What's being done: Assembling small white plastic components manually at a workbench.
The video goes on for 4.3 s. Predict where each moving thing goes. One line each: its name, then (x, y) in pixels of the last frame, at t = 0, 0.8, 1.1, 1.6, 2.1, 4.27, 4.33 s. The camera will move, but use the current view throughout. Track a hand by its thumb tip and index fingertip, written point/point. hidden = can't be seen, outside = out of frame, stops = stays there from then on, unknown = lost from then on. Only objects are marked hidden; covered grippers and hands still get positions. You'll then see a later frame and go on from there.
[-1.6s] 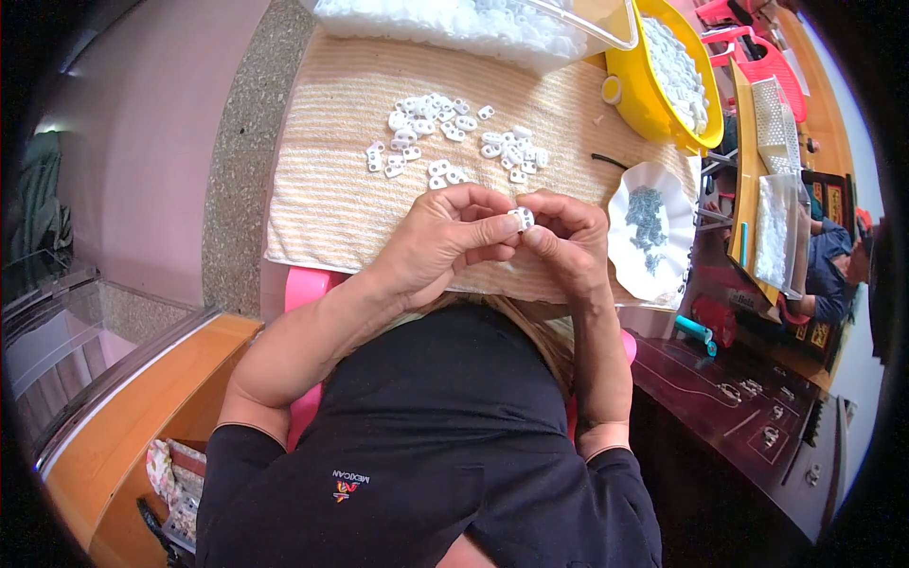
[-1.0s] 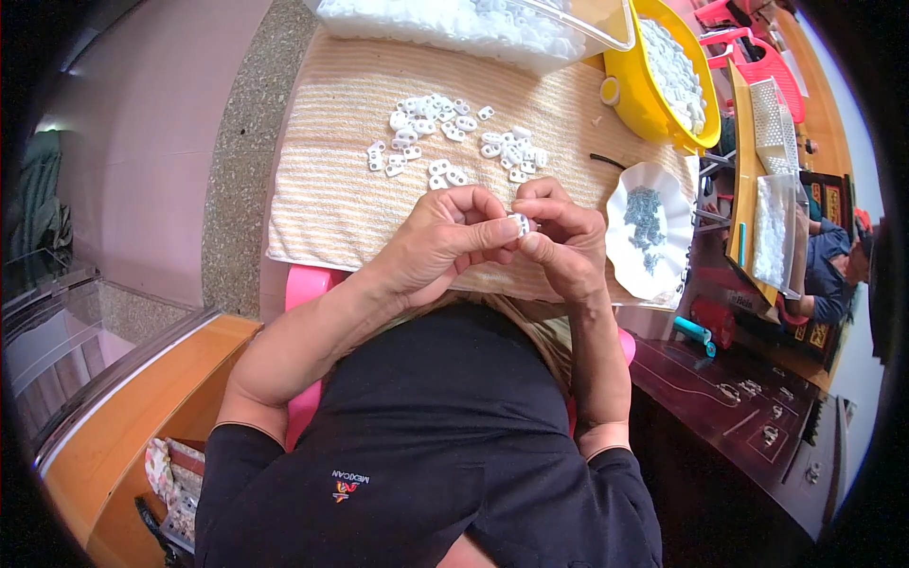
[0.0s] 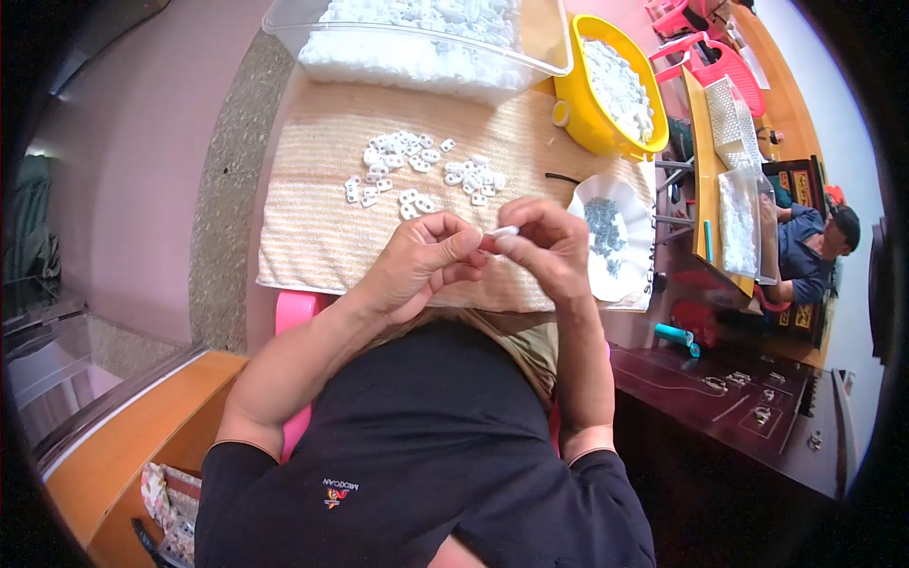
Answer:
left hand: (473, 234)/(475, 239) (474, 234)/(477, 236) (475, 235)/(478, 237) (468, 228)/(471, 224) (475, 232)/(475, 226) (481, 252)/(481, 245) (480, 252)/(481, 245)
right hand: (506, 241)/(511, 227) (506, 196)/(504, 182) (497, 196)/(496, 189) (494, 198)/(496, 193) (489, 232)/(486, 234) (619, 245)/(620, 233) (619, 245)/(620, 233)

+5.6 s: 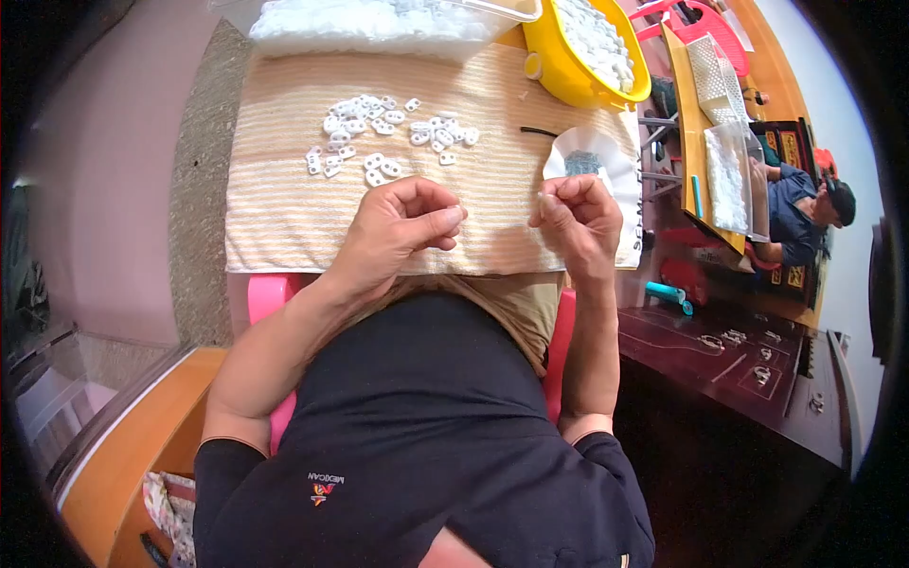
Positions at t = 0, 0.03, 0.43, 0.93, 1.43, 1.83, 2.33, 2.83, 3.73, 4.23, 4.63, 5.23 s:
tiny metal spring: (541, 196) (533, 197) (476, 207) hidden hidden hidden hidden hidden hidden hidden hidden (462, 196)
left hand: (456, 213)/(457, 208) (457, 214)/(457, 209) (459, 212)/(465, 207) (463, 212)/(464, 216) (453, 199)/(458, 204) (448, 194)/(452, 199) (448, 193)/(452, 201) (449, 191)/(454, 201) (448, 191)/(451, 201) (451, 197)/(456, 204) (450, 197)/(455, 209) (444, 199)/(453, 186)
right hand: (547, 197)/(558, 194) (539, 199)/(552, 196) (484, 207)/(502, 200) (473, 217)/(488, 206) (462, 210)/(464, 203) (457, 201)/(463, 197) (462, 201)/(464, 191) (456, 204)/(463, 196) (483, 178)/(484, 164) (458, 210)/(461, 195) (463, 209)/(462, 200) (473, 197)/(467, 196)

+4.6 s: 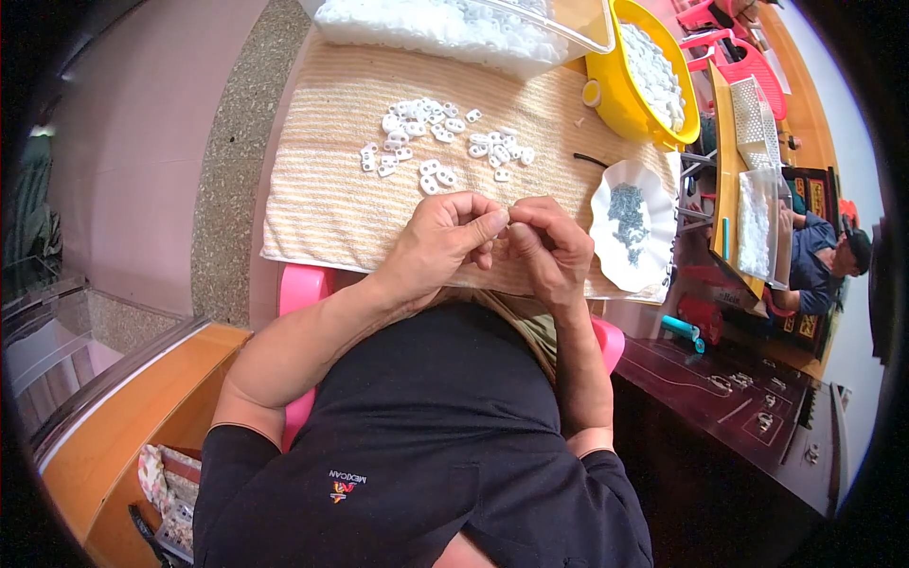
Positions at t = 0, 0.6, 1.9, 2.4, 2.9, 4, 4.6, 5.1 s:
left hand: (503, 215)/(506, 227) (496, 216)/(505, 203) (499, 219)/(502, 208) stops

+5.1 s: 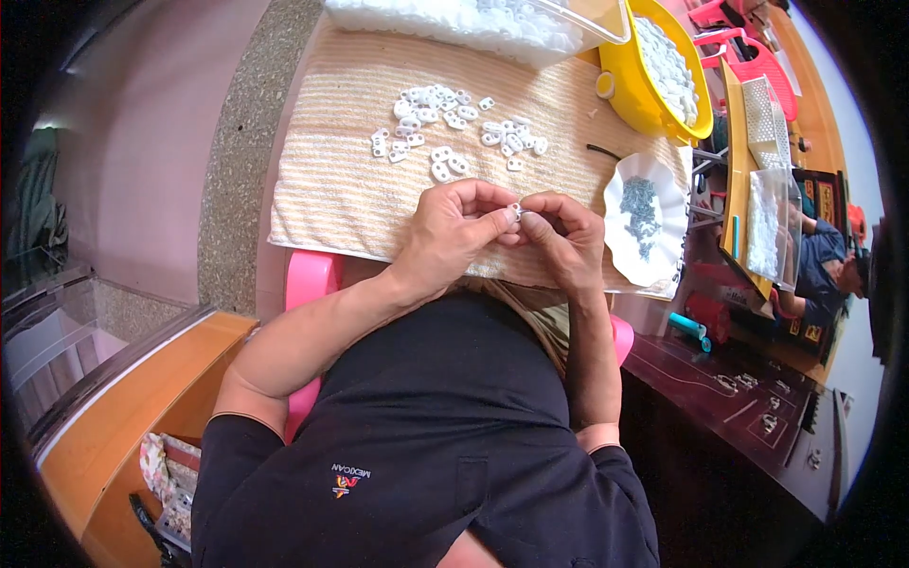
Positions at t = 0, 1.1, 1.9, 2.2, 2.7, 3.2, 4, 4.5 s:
white oval cord lock housing: (541, 146) (541, 146) (542, 147) (554, 150) (540, 193) hidden hidden hidden
right hand: (525, 217)/(523, 205) (543, 203)/(538, 192) (543, 155)/(548, 146) (550, 158)/(556, 143) (545, 196)/(544, 184) (536, 218)/(529, 197) stops

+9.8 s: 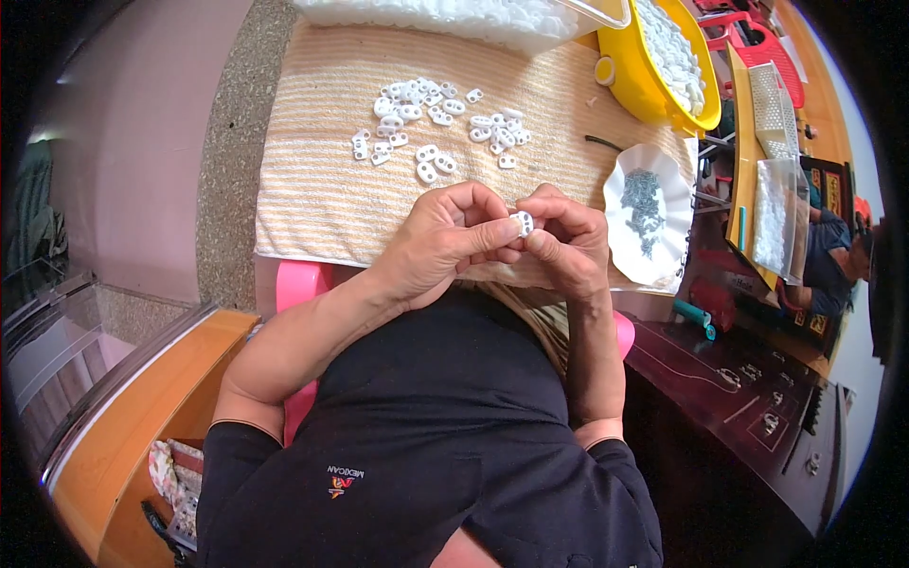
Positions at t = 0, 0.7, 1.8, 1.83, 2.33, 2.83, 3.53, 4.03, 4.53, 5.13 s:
small white plastic insert: (507, 162) (507, 162) (507, 162) (507, 162) (507, 162) (507, 162) (506, 181) (505, 196) hidden hidden
left hand: (512, 222)/(509, 221) (514, 221)/(510, 222) (500, 198)/(503, 201) (497, 196)/(499, 199) (488, 183)/(492, 186) (483, 177)/(485, 178) (484, 179)/(484, 177) (493, 185)/(499, 183) (490, 186)/(495, 177) (504, 197)/(508, 195)
right hand: (527, 238)/(519, 207) (519, 235)/(514, 208) (690, 107)/(702, 94) (676, 110)/(687, 95) (538, 175)/(538, 164) (540, 180)/(542, 170) (516, 173)/(525, 168) (510, 195)/(511, 190) (524, 196)/(522, 189) (529, 196)/(524, 191)

